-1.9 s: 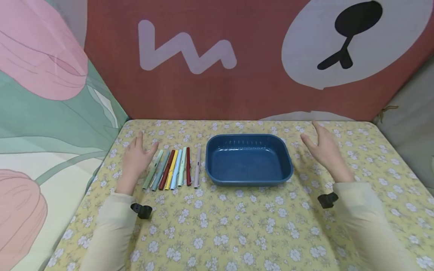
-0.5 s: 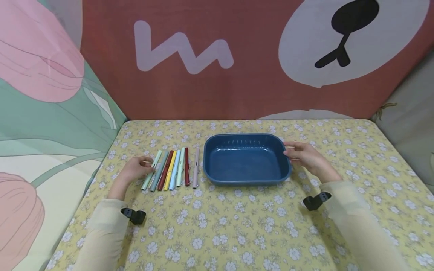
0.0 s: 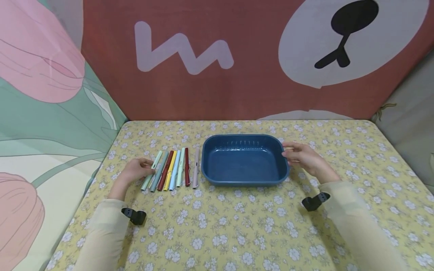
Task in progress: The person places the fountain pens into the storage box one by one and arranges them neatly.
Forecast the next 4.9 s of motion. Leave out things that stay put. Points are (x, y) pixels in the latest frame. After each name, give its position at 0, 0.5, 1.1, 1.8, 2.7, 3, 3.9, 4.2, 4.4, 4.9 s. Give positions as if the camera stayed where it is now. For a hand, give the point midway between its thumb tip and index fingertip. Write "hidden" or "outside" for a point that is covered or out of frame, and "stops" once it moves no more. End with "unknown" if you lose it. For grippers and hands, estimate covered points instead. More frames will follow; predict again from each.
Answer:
pale green fountain pen: (152, 170) (153, 163) (172, 150) (207, 147) (235, 146) (244, 149) (258, 156) (263, 158) (264, 159) (265, 161)
left hand: (156, 167) (156, 159) (174, 146) (209, 144) (237, 142) (247, 145) (261, 155) (265, 157) (266, 159) (268, 162)

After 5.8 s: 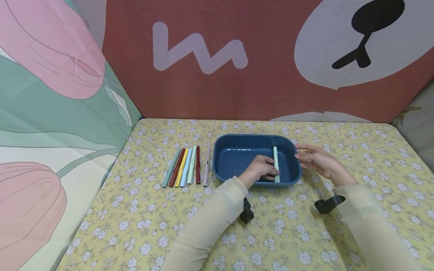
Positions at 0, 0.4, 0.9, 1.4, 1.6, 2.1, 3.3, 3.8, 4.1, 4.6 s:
left hand: (280, 167) (280, 169) (280, 169) (280, 168) (280, 169) (281, 171) (281, 166) (281, 162) (279, 157) (268, 148)

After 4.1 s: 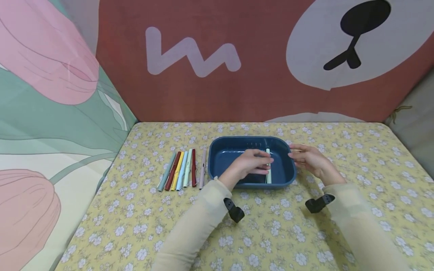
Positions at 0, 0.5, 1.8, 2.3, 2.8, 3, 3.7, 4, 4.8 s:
left hand: (274, 158) (262, 149) (203, 143) (180, 150) (170, 155) (169, 157) (165, 164) (166, 166) (169, 170)

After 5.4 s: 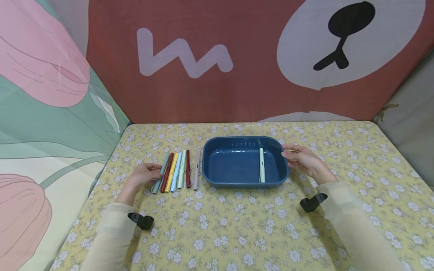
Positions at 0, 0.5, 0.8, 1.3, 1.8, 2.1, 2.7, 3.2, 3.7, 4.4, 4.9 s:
grey-blue fountain pen: (161, 173) (157, 171) (159, 165) (169, 160) (183, 154) (193, 153) (214, 151) (226, 151) (238, 155) (251, 159) (254, 162)
left hand: (163, 171) (159, 168) (160, 163) (170, 157) (183, 151) (193, 151) (215, 149) (228, 150) (240, 153) (253, 159) (257, 164)

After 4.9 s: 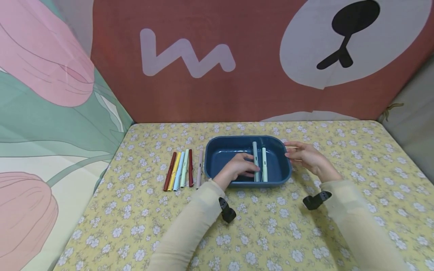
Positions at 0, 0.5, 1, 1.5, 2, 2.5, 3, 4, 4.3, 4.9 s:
left hand: (259, 164) (263, 167) (263, 167) (262, 166) (262, 163) (259, 148) (241, 138) (190, 137) (178, 142) (172, 154)

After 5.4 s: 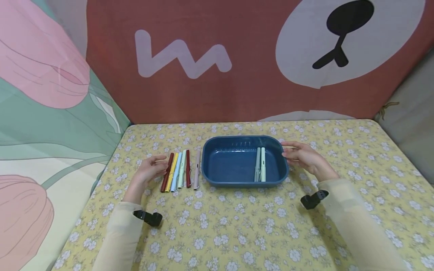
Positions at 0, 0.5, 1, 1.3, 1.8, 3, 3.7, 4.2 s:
dark red fountain pen: (167, 172) (167, 172) (167, 172) (167, 172) (168, 172) (166, 171) (166, 164) (170, 160)
left hand: (168, 160) (166, 164) (166, 166) (168, 168) (170, 169) (167, 167) (166, 161) (169, 157)

